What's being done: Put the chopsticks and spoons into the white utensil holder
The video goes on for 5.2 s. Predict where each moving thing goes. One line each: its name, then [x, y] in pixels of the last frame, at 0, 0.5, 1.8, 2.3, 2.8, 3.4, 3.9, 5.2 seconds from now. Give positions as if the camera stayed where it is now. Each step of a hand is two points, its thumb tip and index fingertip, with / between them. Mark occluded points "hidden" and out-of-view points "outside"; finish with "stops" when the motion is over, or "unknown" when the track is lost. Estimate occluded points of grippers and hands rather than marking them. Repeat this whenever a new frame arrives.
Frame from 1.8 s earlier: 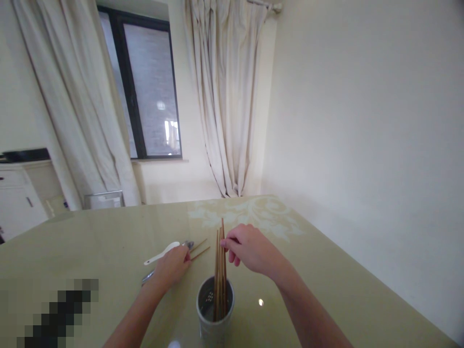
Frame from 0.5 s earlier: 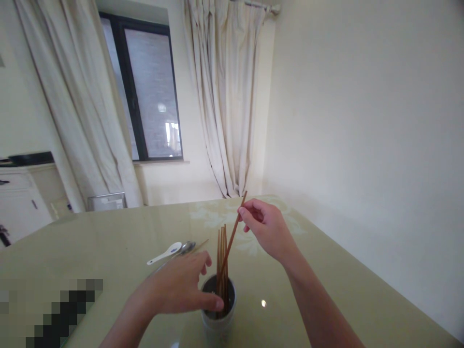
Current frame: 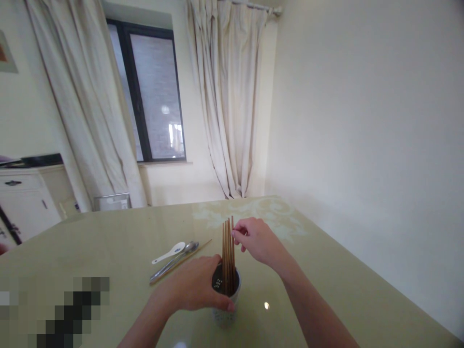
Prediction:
single wooden chopstick: [190, 256] [190, 256] [219, 250] [240, 237] [227, 247] hidden hidden hidden
metal spoon: [178, 261] [178, 261] [178, 261] [178, 261] [187, 250] [186, 253] [211, 233] [225, 257]
metal spoon: [175, 259] [175, 259] [175, 259] [175, 259] [175, 259] [175, 259] hidden [188, 242]
left hand: [231, 309]/[225, 277] [208, 256]/[203, 258] [224, 245]/[219, 249] [186, 245]/[185, 246] [176, 259]/[179, 256] [189, 250]/[188, 255] [214, 233]/[213, 241] [190, 238]/[190, 243]
right hand: [234, 233]/[234, 243] [232, 235]/[237, 246] [227, 218]/[224, 212] [249, 205]/[244, 206] [225, 228]/[222, 226] [224, 224]/[223, 226] [232, 214]/[229, 219] [230, 238]/[228, 242]

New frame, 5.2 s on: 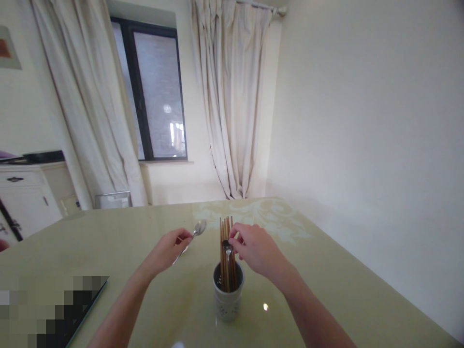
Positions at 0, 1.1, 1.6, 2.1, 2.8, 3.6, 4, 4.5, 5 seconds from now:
white perforated utensil holder: [228, 292] [228, 292] [228, 292] [228, 292] [228, 292] [233, 295] [258, 268] [292, 251] [294, 252]
metal spoon: [228, 259] [301, 228] stops
metal spoon: [188, 243] [235, 257] [307, 235] stops
white ceramic soup spoon: hidden [182, 251] [199, 222] [227, 246] [290, 237] stops
left hand: [191, 239]/[191, 243] [176, 255]/[180, 255] [208, 229]/[197, 233] [215, 232]/[209, 240] [206, 230]/[203, 235] [239, 315]/[232, 276] [230, 311]/[223, 273] [226, 311]/[223, 278] [233, 323]/[237, 306]
right hand: [232, 239]/[229, 243] [237, 239]/[238, 246] [227, 226]/[228, 229] [235, 231]/[238, 240] [228, 237]/[227, 243] [226, 309]/[238, 265] [250, 269]/[261, 252] [283, 243]/[297, 235] [238, 300]/[242, 260]

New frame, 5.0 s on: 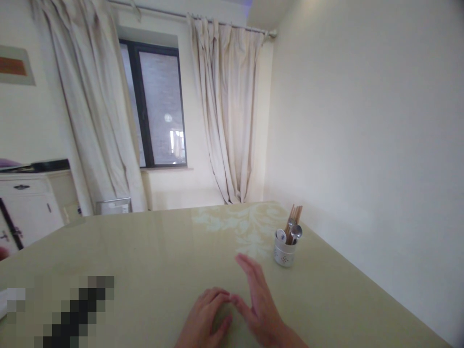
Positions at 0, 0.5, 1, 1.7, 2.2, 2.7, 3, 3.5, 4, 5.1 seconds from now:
white perforated utensil holder: [285, 251] [285, 251] [285, 251] [284, 251] [262, 263] [218, 308] stops
bundle of wooden chopsticks: [293, 224] [293, 224] [293, 224] [293, 224] [293, 224] [293, 224] [217, 258] [199, 245] [184, 244] [198, 253]
left hand: [228, 319]/[233, 304] [214, 334]/[231, 312] [221, 323]/[234, 313] [222, 312]/[230, 307] [221, 294]/[225, 287] [203, 219]/[209, 222] [224, 232]/[227, 232] [193, 211]/[201, 221] [183, 215]/[189, 220] [183, 261]/[191, 249]
right hand: [233, 294]/[236, 258] [215, 328]/[206, 301] [220, 316]/[215, 286] [274, 243]/[301, 237] [256, 259]/[268, 242] [215, 336]/[227, 261] [214, 340]/[227, 258] [218, 339]/[227, 264] [217, 340]/[229, 261] [217, 340]/[226, 265]

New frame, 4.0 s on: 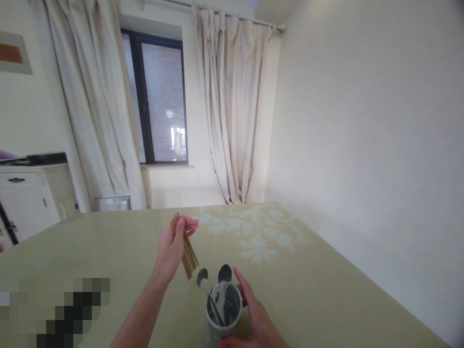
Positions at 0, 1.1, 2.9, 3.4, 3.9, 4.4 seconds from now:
white perforated utensil holder: [224, 316] [224, 318] [220, 270] stops
metal spoon: [225, 284] [225, 284] [225, 284] [225, 284] [225, 284] [206, 209]
bundle of wooden chopsticks: [186, 247] [198, 255] [177, 268] [170, 274] stops
left hand: [185, 216]/[191, 222] [183, 263]/[192, 250] [185, 261]/[190, 255] [196, 271]/[211, 254] stops
right hand: outside/[233, 267] outside/[229, 271] [217, 235]/[220, 231] [191, 232]/[194, 221] [192, 233]/[195, 224] [200, 227]/[201, 221]

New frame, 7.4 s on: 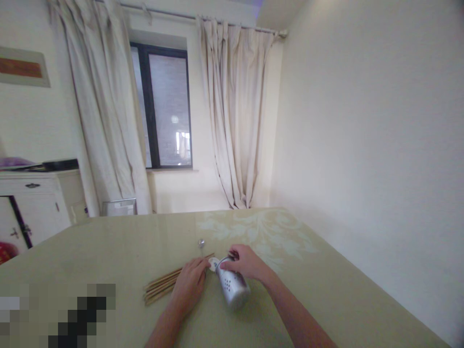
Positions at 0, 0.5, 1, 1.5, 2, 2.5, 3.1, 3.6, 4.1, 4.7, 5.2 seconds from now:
white perforated utensil holder: [233, 284] [235, 298] [252, 311] [251, 291] [240, 329] [239, 313] stops
metal spoon: [202, 248] [202, 248] [202, 248] [202, 248] [202, 248] [197, 254] [187, 259] [200, 264] [201, 265] stops
metal spoon: [232, 257] [244, 261] [258, 266] [270, 262] [253, 287] [257, 256] [259, 271] hidden hidden [259, 240] [266, 243]
white ceramic soup spoon: [214, 264] [214, 264] [214, 264] [214, 264] [214, 264] [214, 264] [218, 269] [223, 249] [212, 239] [187, 256] [186, 263]
bundle of wooden chopsticks: [173, 280] [173, 280] [173, 280] [173, 280] [173, 280] [173, 280] [173, 280] [192, 278] [193, 280] [196, 286] [196, 286]
left hand: [201, 269]/[211, 267] [200, 270]/[210, 270] [204, 270]/[209, 273] [204, 272]/[206, 267] [202, 272]/[201, 274] [186, 262]/[187, 266] [172, 263]/[175, 266] [194, 281]/[194, 276] [223, 242]/[227, 243] [179, 256]/[179, 266] [179, 263]/[178, 271]
right hand: [221, 267]/[230, 263] [223, 283]/[233, 274] [237, 293]/[243, 283] [245, 278]/[244, 274] [213, 330]/[221, 309] [231, 249]/[237, 255] [233, 274]/[228, 271] [235, 253]/[233, 251] [222, 245]/[223, 249] [259, 215]/[240, 222] [269, 215]/[247, 221]

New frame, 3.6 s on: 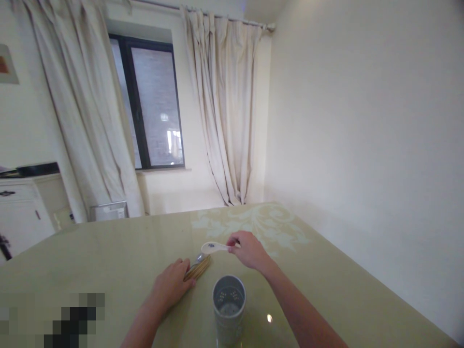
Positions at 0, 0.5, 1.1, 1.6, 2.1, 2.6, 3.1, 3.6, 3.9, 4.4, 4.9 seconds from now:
metal spoon: hidden hidden [251, 235] [257, 239] [237, 236] [210, 255] [179, 247] [185, 258] [187, 261] [193, 258] hidden
white ceramic soup spoon: [217, 247] [204, 238] [181, 257] [180, 264] [181, 264] [182, 261] [183, 256] [183, 256] [183, 256] [183, 256] hidden
bundle of wooden chopsticks: [186, 279] [184, 282] [179, 290] stops
left hand: [189, 281]/[188, 276] [215, 241]/[220, 241] [173, 258]/[173, 268] [173, 264]/[173, 272] [174, 268]/[173, 273] [205, 232]/[206, 230] [184, 246]/[185, 246] [182, 262]/[185, 258] [181, 263]/[184, 264] [193, 279]/[197, 276] [204, 248]/[207, 250]
right hand: [229, 250]/[227, 249] [214, 243]/[215, 248] [250, 211]/[232, 219] [259, 210]/[238, 218] [229, 228]/[227, 240] [198, 278]/[194, 272] [216, 257]/[204, 250] [219, 270]/[215, 257] [216, 282]/[212, 265] [213, 333]/[221, 285] [222, 255]/[222, 254]

